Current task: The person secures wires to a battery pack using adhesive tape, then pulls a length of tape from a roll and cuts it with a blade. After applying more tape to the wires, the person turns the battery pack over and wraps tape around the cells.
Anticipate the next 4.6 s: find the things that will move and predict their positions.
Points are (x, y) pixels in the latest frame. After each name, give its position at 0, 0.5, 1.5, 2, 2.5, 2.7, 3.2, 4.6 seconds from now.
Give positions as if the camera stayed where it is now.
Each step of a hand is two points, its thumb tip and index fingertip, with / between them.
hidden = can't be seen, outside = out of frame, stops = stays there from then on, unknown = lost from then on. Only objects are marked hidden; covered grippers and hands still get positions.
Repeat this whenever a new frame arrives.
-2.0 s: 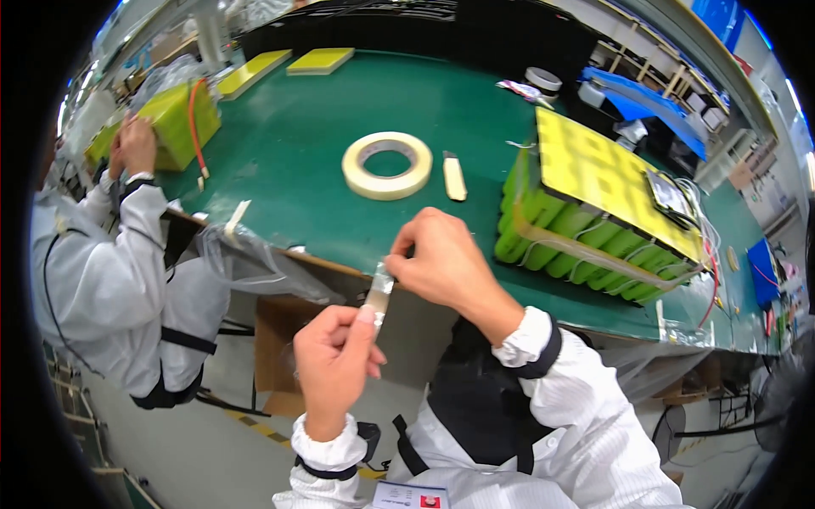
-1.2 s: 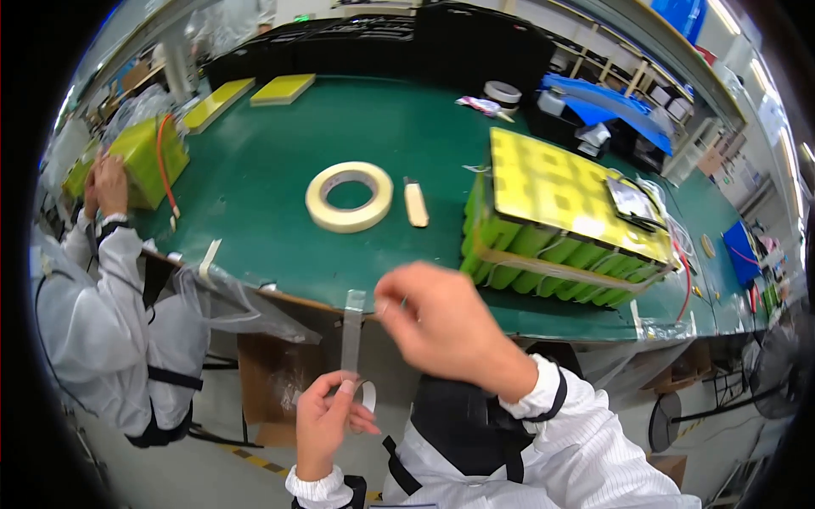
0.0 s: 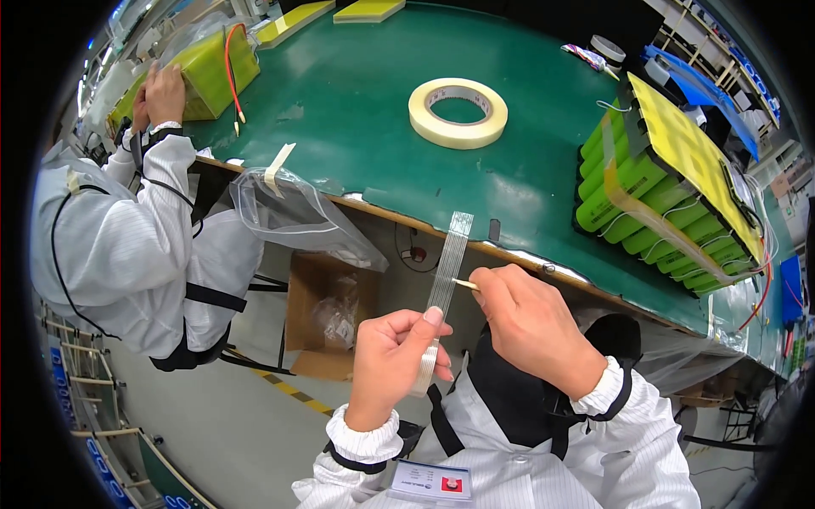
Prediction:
clear filament tape roll: (425, 369) (425, 369) (323, 114) (317, 117) (338, 121) stops
blade with tape-wrapped handle: (467, 285) (454, 286) (526, 161) (526, 161) (526, 161) (526, 161) hidden hidden
strip of clear filament tape: (453, 246) (450, 245) (443, 247) (441, 245) (446, 239) (454, 229) (479, 102) (701, 363)
left hand: (435, 311)/(447, 334) (434, 314)/(443, 336) (372, 128)/(358, 105) (373, 124)/(351, 63) (389, 221)/(428, 187) (389, 264)/(428, 222) (408, 268)/(441, 221) (690, 377)/(689, 373)
right hand: (489, 301)/(481, 280) (474, 305)/(472, 285) (459, 304)/(460, 285) (418, 277)/(406, 275) (425, 265)/(410, 268) (444, 244)/(427, 255) (505, 83)/(492, 89) (705, 378)/(685, 362)

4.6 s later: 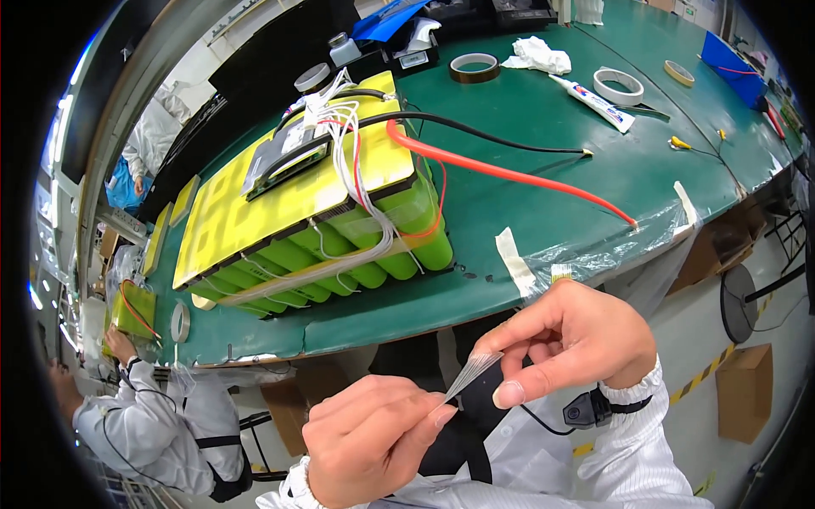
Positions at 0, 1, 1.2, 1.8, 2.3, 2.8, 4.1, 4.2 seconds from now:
strip of clear filament tape: (470, 374) (413, 289) (400, 302) (424, 260) (418, 254) (400, 252) stops
left hand: (449, 404)/(433, 403) (391, 301)/(364, 290) (389, 319)/(351, 296) (335, 300)/(244, 284) (371, 274)/(219, 247) (363, 265)/(195, 251) (372, 268)/(198, 242) (373, 266)/(198, 240)
right hand: (495, 393)/(485, 364) (447, 283)/(458, 273) (437, 297)/(453, 283) (461, 262)/(477, 253) (450, 253)/(469, 245) (443, 251)/(464, 240) (449, 251)/(470, 242) (450, 250)/(472, 241)

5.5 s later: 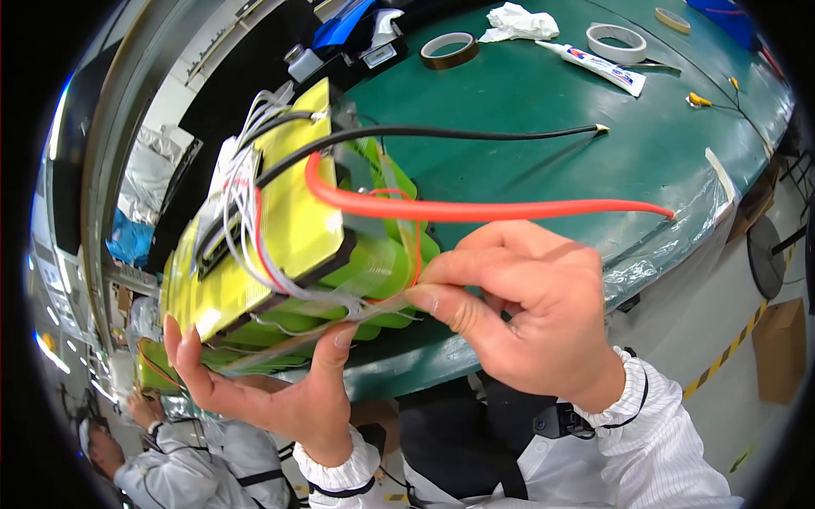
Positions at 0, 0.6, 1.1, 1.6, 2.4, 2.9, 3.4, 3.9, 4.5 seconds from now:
strip of clear filament tape: (379, 309) (401, 292) (387, 303) (391, 297) (381, 302) (387, 291) (387, 297) (402, 274) (406, 268)
left hand: (348, 317)/(172, 329) (333, 322)/(180, 327) (337, 321)/(182, 330) (328, 316)/(177, 322) (325, 308)/(188, 314) (321, 306)/(193, 308) (326, 319)/(183, 330) (317, 316)/(184, 323) (255, 346)/(165, 358)
right hand: (424, 298)/(434, 276) (476, 254)/(495, 243) (389, 387)/(464, 307) (387, 331)/(459, 259) (404, 376)/(426, 285) (416, 369)/(454, 269) (437, 356)/(439, 263) (413, 283)/(484, 157) (401, 279)/(486, 111)

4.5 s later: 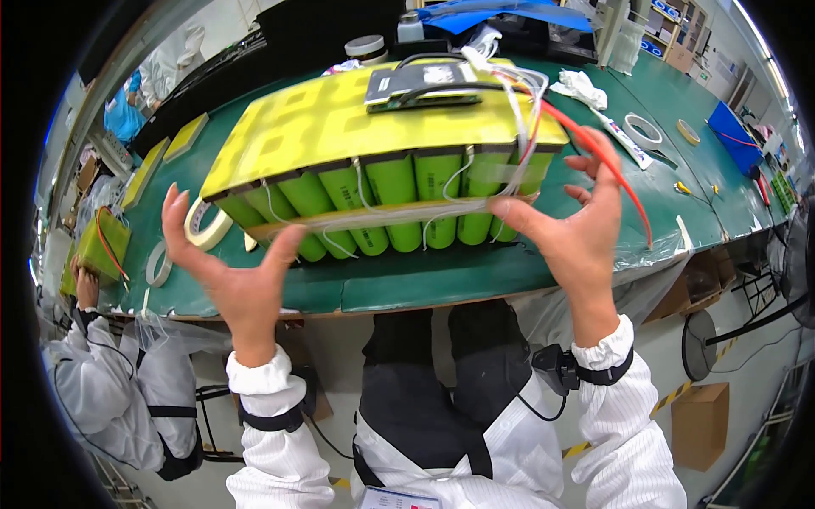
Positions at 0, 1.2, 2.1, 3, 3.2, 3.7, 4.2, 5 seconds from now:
left hand: (301, 224)/(186, 192) (248, 249)/(189, 230) (263, 257)/(236, 236) (301, 260)/(260, 223) (287, 256)/(247, 222) (328, 260)/(275, 213) (310, 263)/(282, 211) (308, 288)/(242, 224)
right hand: (491, 207)/(581, 133) (435, 211)/(579, 143) (409, 224)/(486, 100) (548, 270)/(556, 263) (544, 249)/(550, 242) (561, 247)/(562, 247) (585, 248)/(584, 248) (596, 257)/(591, 255)

